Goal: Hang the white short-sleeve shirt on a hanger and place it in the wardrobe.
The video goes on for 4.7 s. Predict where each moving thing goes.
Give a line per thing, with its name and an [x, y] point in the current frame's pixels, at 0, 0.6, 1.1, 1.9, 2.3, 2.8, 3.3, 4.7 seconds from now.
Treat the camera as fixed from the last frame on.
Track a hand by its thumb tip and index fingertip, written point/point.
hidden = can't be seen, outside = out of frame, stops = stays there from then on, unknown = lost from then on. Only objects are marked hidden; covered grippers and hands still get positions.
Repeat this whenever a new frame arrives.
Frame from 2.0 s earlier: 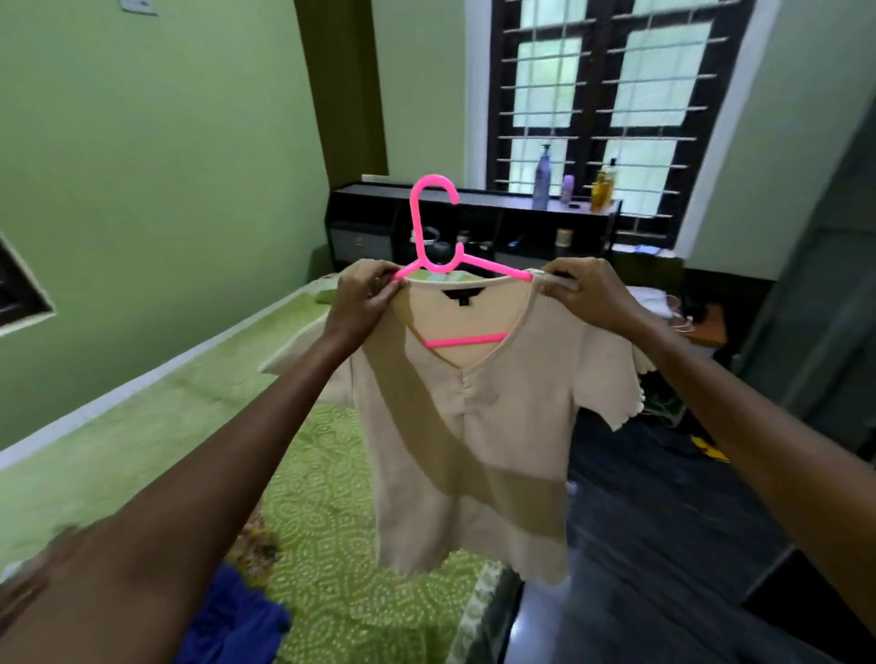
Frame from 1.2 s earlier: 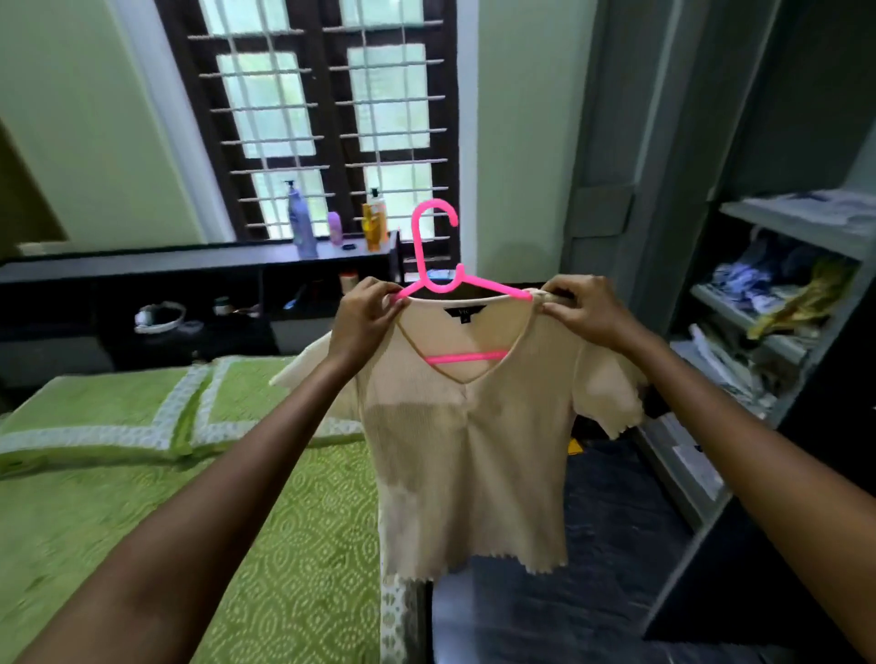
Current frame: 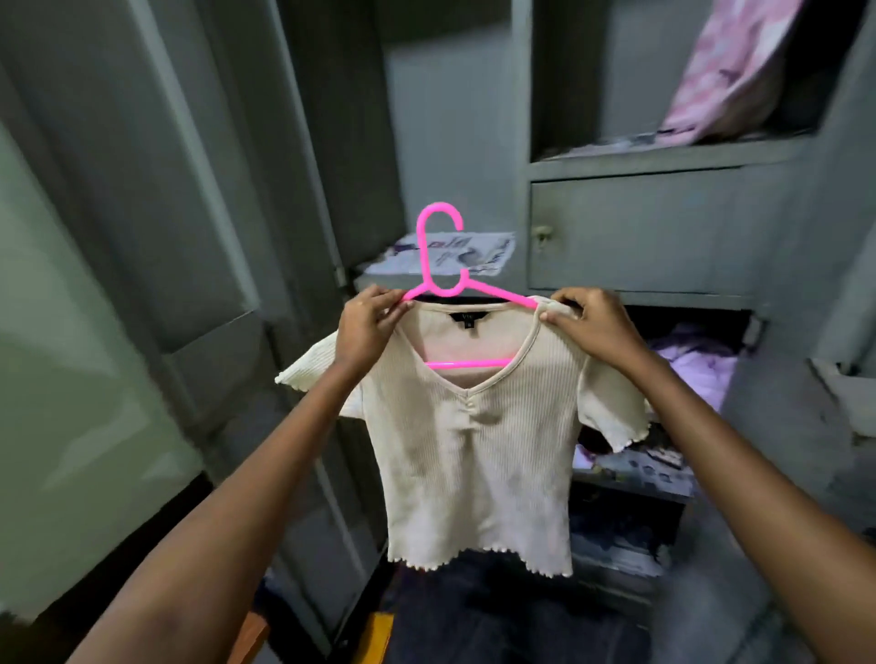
white short-sleeve shirt: [475, 438] [547, 357] [620, 253] [721, 69] [720, 16] outside outside outside
pink plastic hanger: [446, 289] [574, 192] outside outside outside outside outside outside
left hand: [405, 307]/[399, 296] [529, 203]/[534, 195] [560, 102]/[551, 66] outside outside outside outside outside
right hand: [541, 319]/[544, 318] [670, 250]/[670, 250] outside outside outside outside outside outside

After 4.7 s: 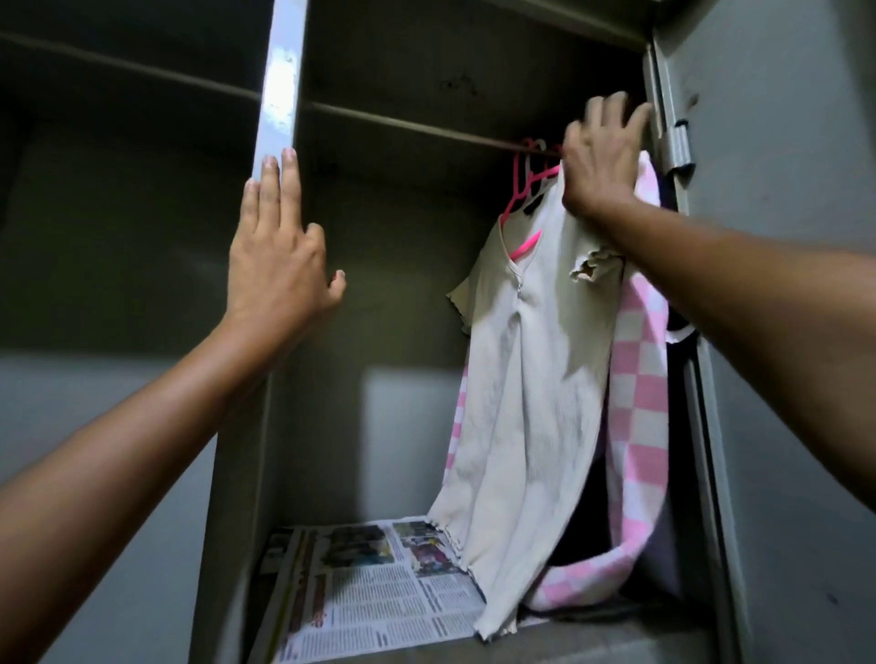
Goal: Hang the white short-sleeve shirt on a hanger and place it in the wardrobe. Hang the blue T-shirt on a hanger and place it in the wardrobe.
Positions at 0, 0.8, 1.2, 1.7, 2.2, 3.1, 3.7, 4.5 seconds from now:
white short-sleeve shirt: [527, 390] [544, 367] [543, 386] [543, 386] hidden hidden hidden hidden
left hand: [332, 268]/[290, 255] [369, 343]/[335, 325] [462, 550]/[447, 502] outside unknown
right hand: [585, 175]/[589, 143] [569, 574]/[581, 576] [556, 660]/[547, 602] unknown

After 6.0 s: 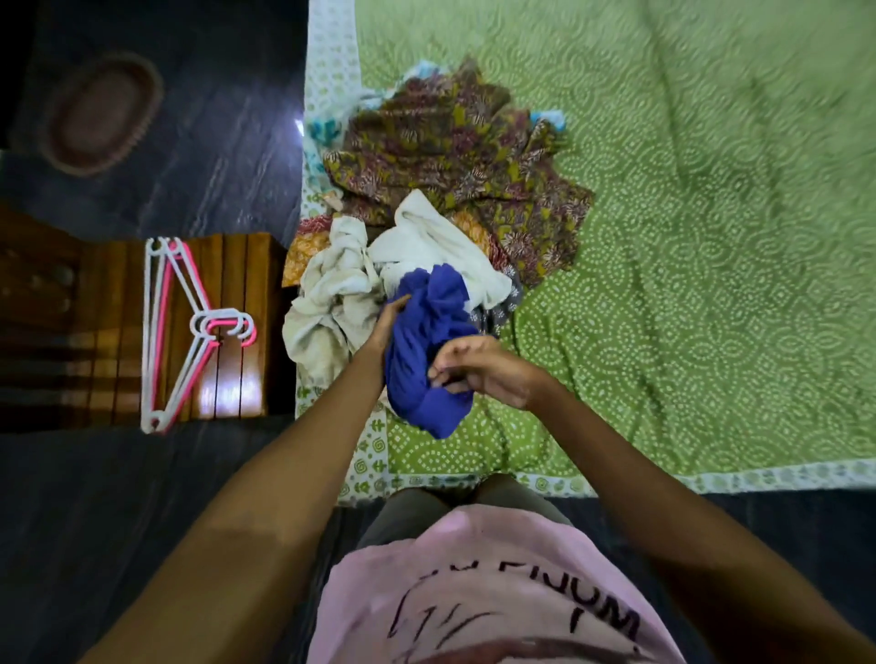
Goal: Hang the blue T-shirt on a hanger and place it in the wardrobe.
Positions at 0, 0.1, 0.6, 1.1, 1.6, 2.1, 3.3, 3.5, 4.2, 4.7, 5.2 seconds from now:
blue Cambridge T-shirt: [424, 349] [424, 351] [426, 264] [405, 267] [431, 275] [422, 234] [387, 283] [383, 289] [375, 297] [423, 278] [412, 304]
left hand: [414, 303]/[435, 303] [418, 301]/[440, 304] [421, 264]/[451, 257] [363, 224]/[395, 210] [394, 205]/[407, 197] [341, 164]/[363, 168] unknown
right hand: [441, 357]/[439, 361] [471, 317]/[469, 333] [449, 267]/[426, 253] [406, 257]/[402, 232] [409, 230]/[421, 208] [517, 159]/[495, 164] [449, 155]/[448, 171] [508, 229]/[487, 266] [420, 216]/[402, 240] [455, 202]/[445, 213] [482, 252]/[494, 187]

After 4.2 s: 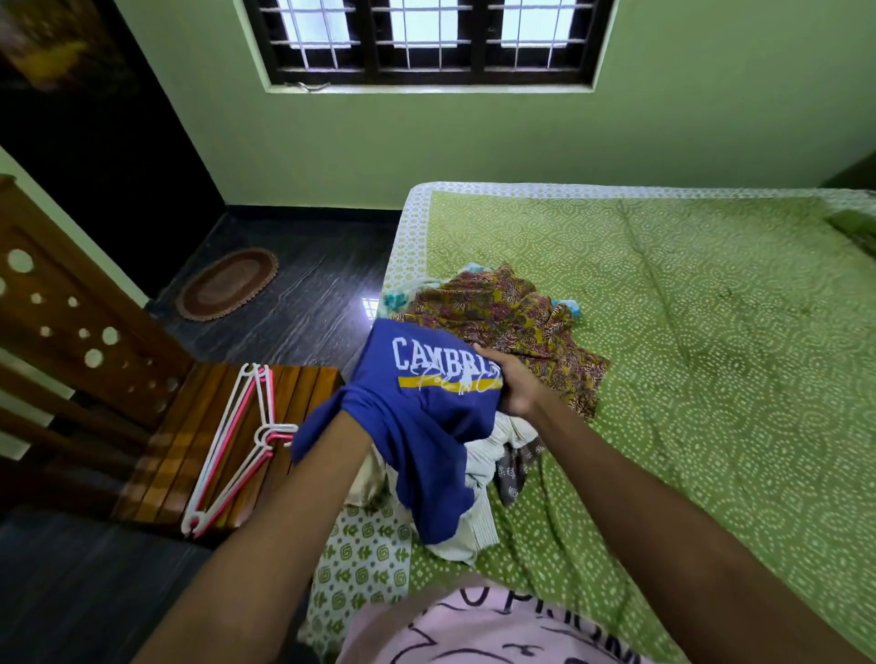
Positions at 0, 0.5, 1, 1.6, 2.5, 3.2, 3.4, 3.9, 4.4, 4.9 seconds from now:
blue Cambridge T-shirt: [424, 411] [465, 400] [454, 420] [456, 434] [444, 409] [455, 494] [460, 527] [455, 518] [451, 500] [451, 500]
right hand: [470, 343]/[456, 359] [495, 336]/[487, 343] [513, 377]/[522, 334] [458, 368]/[452, 370] [524, 364]/[514, 367] [525, 470]/[536, 459] [546, 502]/[558, 496] [516, 467]/[519, 468] [521, 381]/[519, 378] [403, 443]/[400, 446]

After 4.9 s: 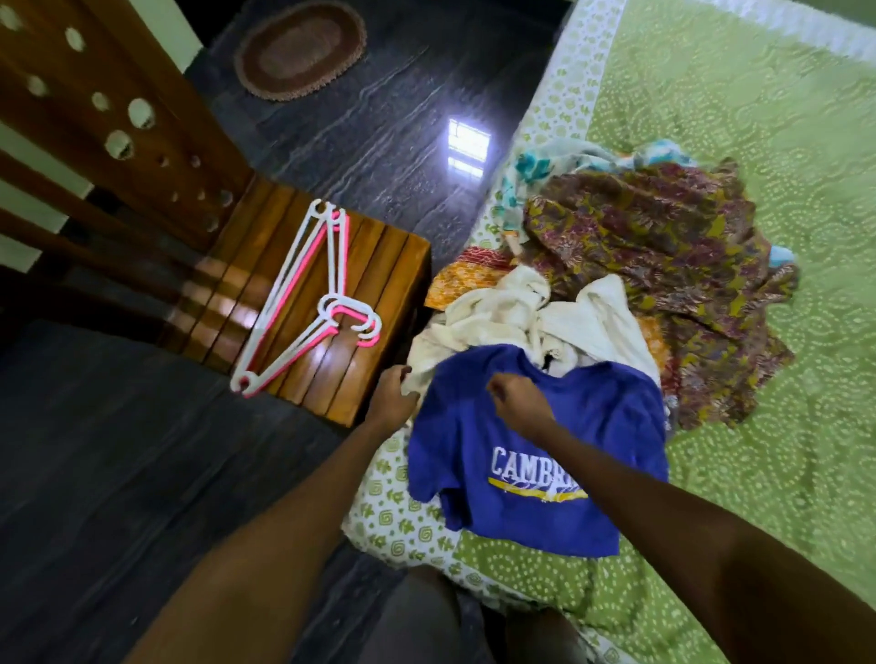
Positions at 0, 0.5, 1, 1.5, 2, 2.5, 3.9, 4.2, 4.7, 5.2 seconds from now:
blue Cambridge T-shirt: [537, 459] [537, 459] [537, 459] [537, 459] [527, 447] [532, 447] [532, 455] [535, 455] [532, 457] [520, 447]
white plastic hanger: [322, 305] [315, 302] [316, 279] [581, 302] [684, 422] [689, 437] [529, 390] [521, 379] [512, 390] [508, 369]
left hand: [418, 395]/[410, 372] [259, 346]/[237, 328] [251, 327]/[249, 325] [513, 387]/[518, 396] [520, 353]/[517, 349] [497, 364]/[503, 352] [528, 383]/[494, 365] [534, 388]/[527, 389] [585, 388]/[578, 375] [582, 346]/[586, 333]
right hand: [505, 395]/[497, 394] [356, 312]/[365, 304] [360, 283]/[358, 285] [592, 311]/[579, 306] [674, 418]/[659, 429] [669, 433]/[663, 437] [587, 382]/[577, 381] [581, 380]/[568, 378] [635, 396]/[632, 389] [574, 369]/[603, 374]

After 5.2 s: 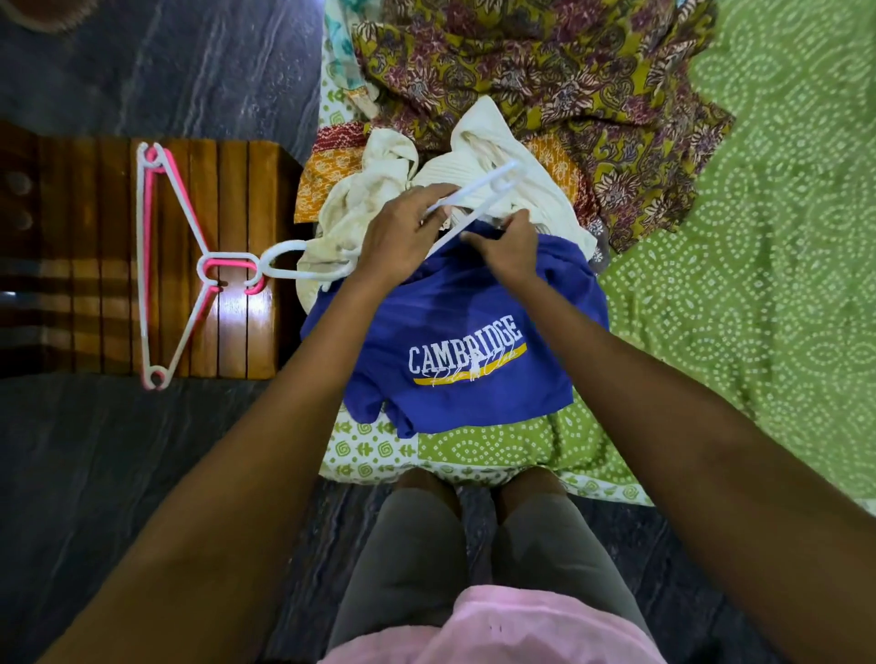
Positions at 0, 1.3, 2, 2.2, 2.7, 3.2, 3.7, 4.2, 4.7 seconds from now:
blue Cambridge T-shirt: [458, 335] [459, 328] [450, 336] [442, 339] [508, 382] hidden hidden hidden hidden
white plastic hanger: [349, 268] [392, 239] [387, 258] [403, 268] [557, 155] hidden hidden hidden hidden
left hand: [443, 205]/[448, 186] [403, 276]/[408, 263] [361, 284]/[359, 293] [358, 286]/[363, 297] [378, 216]/[383, 180] unknown
right hand: [466, 234]/[504, 228] [495, 265]/[499, 278] [391, 256]/[401, 244] [411, 263]/[415, 265] [601, 169]/[634, 181] unknown

